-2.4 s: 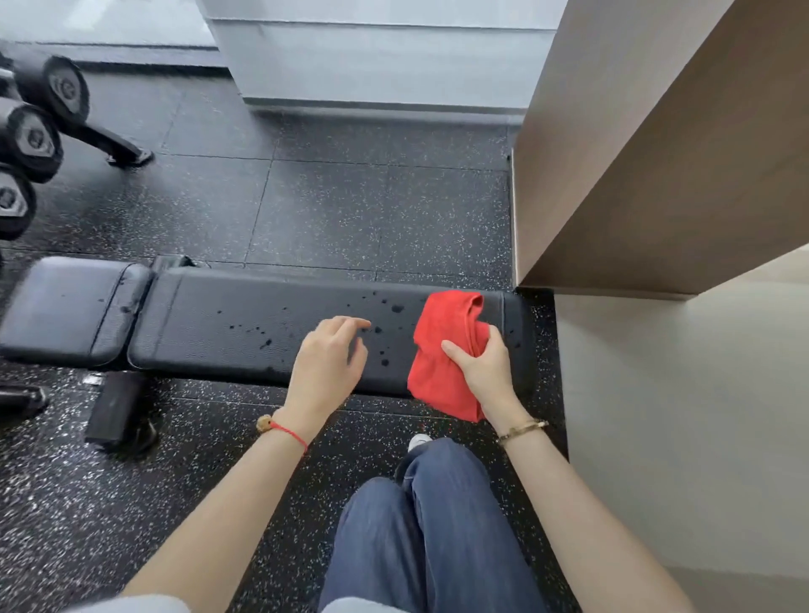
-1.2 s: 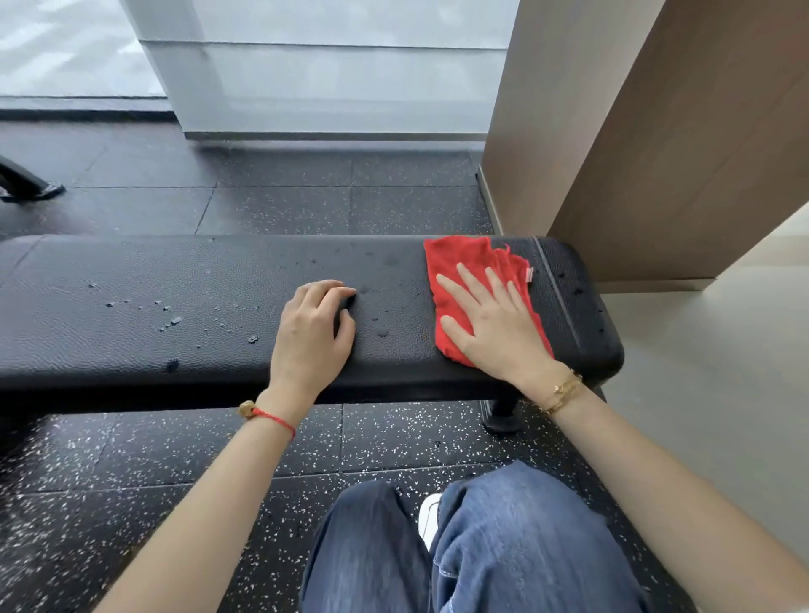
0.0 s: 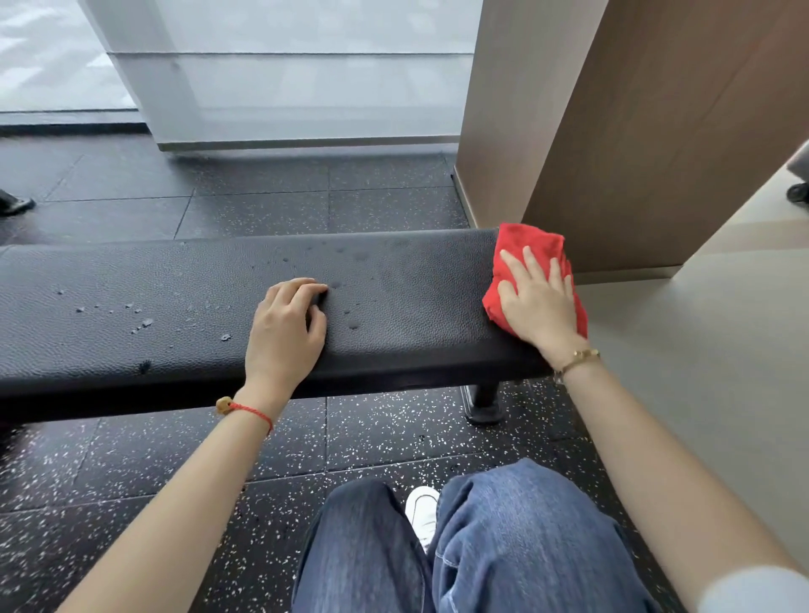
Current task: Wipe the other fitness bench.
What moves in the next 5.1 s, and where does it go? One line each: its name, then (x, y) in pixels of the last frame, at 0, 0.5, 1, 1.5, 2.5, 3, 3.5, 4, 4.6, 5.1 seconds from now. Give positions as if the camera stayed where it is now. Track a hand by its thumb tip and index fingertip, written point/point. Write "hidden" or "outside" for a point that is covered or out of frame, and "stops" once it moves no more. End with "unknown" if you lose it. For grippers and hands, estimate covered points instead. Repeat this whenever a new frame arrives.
red cloth: (533, 281) (500, 305) (535, 302) (516, 263) (419, 259) (420, 259) (438, 270) (407, 289) (396, 270) (337, 281)
left hand: (313, 309)/(319, 292) (313, 310)/(320, 291) (314, 310)/(320, 291) (313, 310)/(321, 292) (312, 312)/(320, 291) (311, 312)/(319, 292) (312, 311)/(318, 293) (312, 311)/(319, 293) (305, 307)/(312, 288) (181, 312)/(184, 286)
right hand: (505, 283)/(504, 253) (482, 321)/(468, 285) (509, 311)/(502, 275) (489, 273)/(483, 237) (387, 267)/(376, 236) (386, 265)/(378, 236) (409, 277)/(398, 245) (388, 304)/(365, 269) (374, 284)/(353, 249) (308, 305)/(290, 269)

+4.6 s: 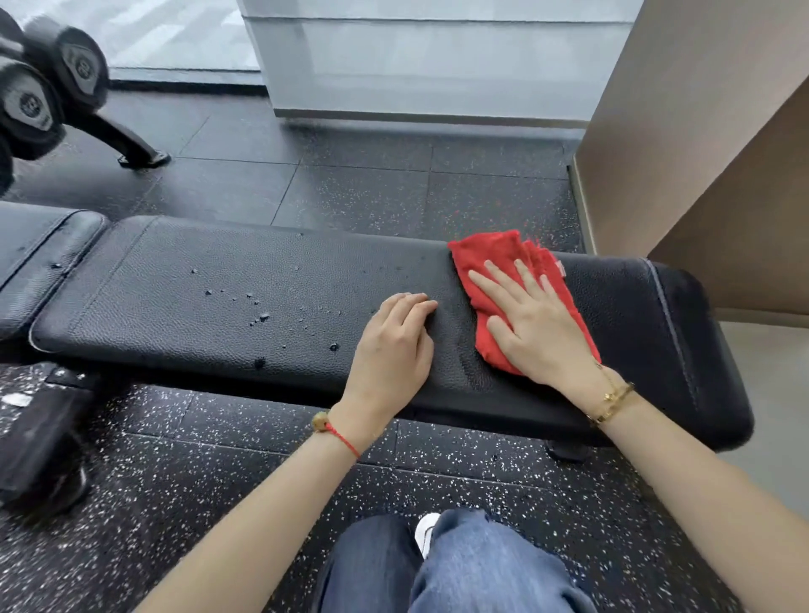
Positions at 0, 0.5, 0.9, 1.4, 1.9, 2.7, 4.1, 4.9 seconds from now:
red cloth: (521, 305) (455, 311) (382, 294) (369, 283) (395, 282) (341, 324) (505, 329) (442, 305)
left hand: (416, 331)/(425, 309) (298, 319)/(303, 291) (223, 321)/(230, 293) (222, 324)/(228, 297) stops
right hand: (492, 316)/(475, 272) (421, 332)/(406, 287) (346, 303)/(340, 263) (328, 285)/(331, 248) (356, 278)/(360, 242) (306, 339)/(299, 294) (468, 324)/(478, 287) (403, 300)/(407, 264)

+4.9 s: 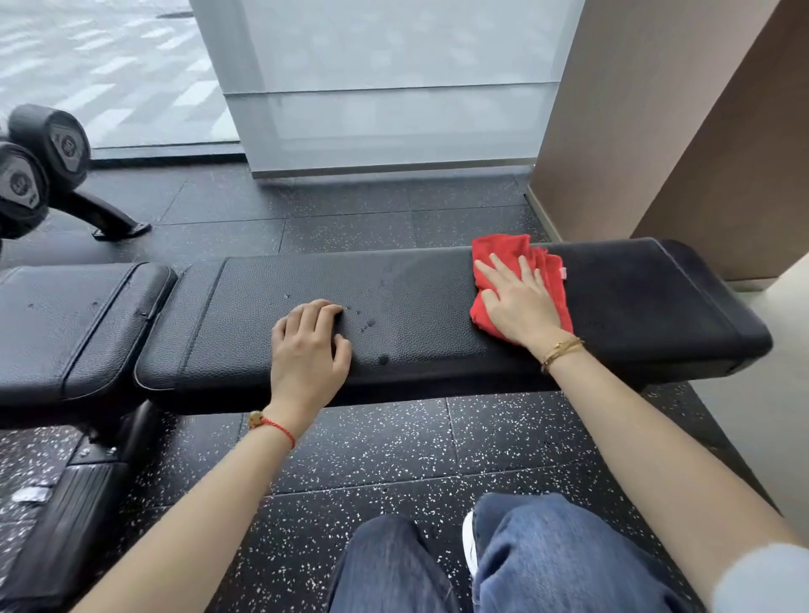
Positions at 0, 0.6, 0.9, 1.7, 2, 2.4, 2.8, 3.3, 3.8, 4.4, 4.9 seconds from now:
red cloth: (520, 288) (605, 298) (618, 333) (666, 305) (610, 260) (625, 293) (579, 274) (703, 305) (572, 280) (427, 282) (400, 286)
left hand: (338, 337)/(334, 314) (470, 318)/(473, 297) (479, 321)/(479, 306) (481, 323)/(477, 304) (481, 323)/(478, 304) (480, 324)/(477, 304) (480, 323)/(479, 304) (482, 323)/(478, 304) (480, 323)/(480, 305) (279, 324)/(278, 307) (277, 326)/(277, 307)
right hand: (486, 289)/(479, 262) (574, 291)/(573, 265) (593, 333)/(586, 300) (638, 302)/(629, 273) (583, 250)/(574, 233) (600, 296)/(589, 266) (550, 275)/(540, 250) (676, 295)/(676, 272) (543, 285)/(532, 253) (398, 291)/(383, 263) (370, 293)/(357, 264)

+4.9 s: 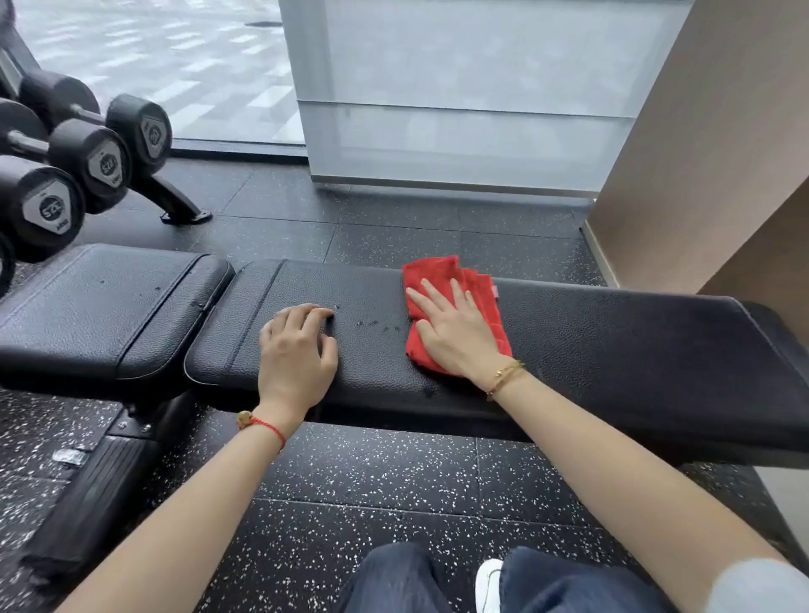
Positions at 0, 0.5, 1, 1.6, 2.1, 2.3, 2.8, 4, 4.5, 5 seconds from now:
red cloth: (453, 315) (501, 350) (403, 330) (375, 309) (341, 306) (361, 333) (311, 338) (408, 354) (469, 344) (448, 306)
left hand: (324, 338)/(327, 318) (323, 339)/(326, 319) (319, 337)/(326, 319) (313, 337)/(314, 313) (256, 318)/(264, 293) (256, 324)/(268, 306) (253, 327)/(261, 313) (268, 328)/(269, 308) stops
right hand: (421, 318)/(411, 285) (469, 347)/(461, 312) (377, 342)/(358, 307) (349, 326)/(327, 292) (305, 318)/(294, 284) (330, 345)/(318, 307) (281, 344)/(278, 306) (374, 356)/(372, 318) (431, 338)/(435, 305) (412, 299)/(416, 272)

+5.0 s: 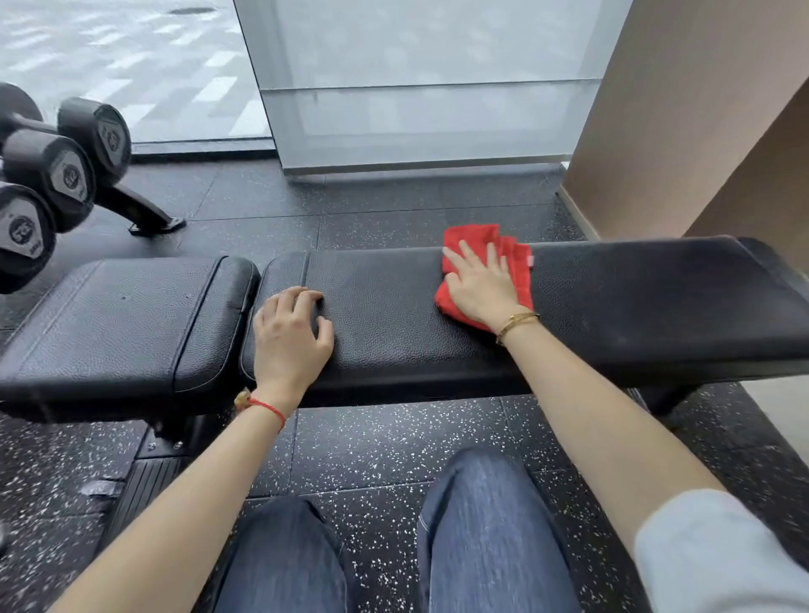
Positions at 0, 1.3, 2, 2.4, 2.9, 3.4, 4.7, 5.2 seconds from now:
red cloth: (485, 276) (572, 296) (664, 276) (664, 299) (567, 272) (371, 297) (211, 288) (197, 281)
left hand: (319, 322)/(315, 301) (382, 313)/(389, 297) (507, 304)/(501, 288) (506, 302)/(501, 287) (500, 299)/(501, 289) (261, 323)/(272, 301) (65, 334)/(83, 312) (59, 335)/(81, 311)
right hand: (452, 272)/(448, 247) (539, 291)/(539, 263) (629, 266)/(628, 244) (638, 301)/(624, 270) (540, 275)/(525, 248) (338, 302)/(326, 274) (178, 290)/(176, 260) (166, 279)/(168, 253)

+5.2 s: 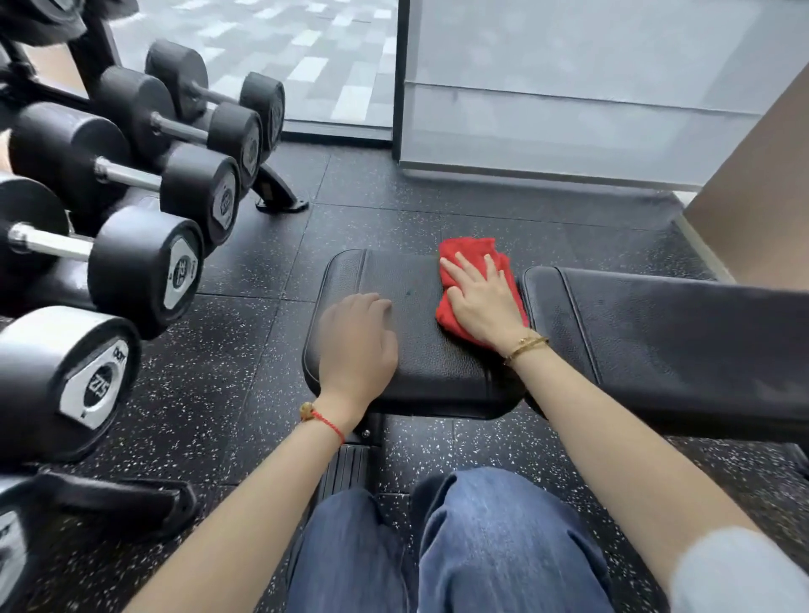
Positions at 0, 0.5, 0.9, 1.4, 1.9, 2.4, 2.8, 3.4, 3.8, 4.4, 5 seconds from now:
red cloth: (479, 291) (446, 300) (448, 331) (445, 339) (485, 318) (539, 312) (586, 319) (616, 331) (539, 329) (480, 310) (472, 291)
left hand: (384, 332)/(386, 308) (352, 334)/(356, 306) (315, 332)/(322, 308) (365, 317)/(368, 288) (414, 323)/(414, 304) (415, 323)/(413, 303) (414, 323)/(412, 303) (413, 325)/(412, 303) (413, 325)/(413, 303) (378, 318)/(378, 296) (366, 323)/(365, 299)
right hand: (453, 286)/(445, 258) (415, 303)/(402, 271) (426, 346)/(403, 310) (418, 358)/(395, 319) (465, 324)/(455, 289) (519, 302)/(525, 275) (574, 310)/(575, 282) (601, 319)/(604, 288) (524, 327)/(513, 298) (459, 313)/(448, 281) (438, 289)/(433, 259)

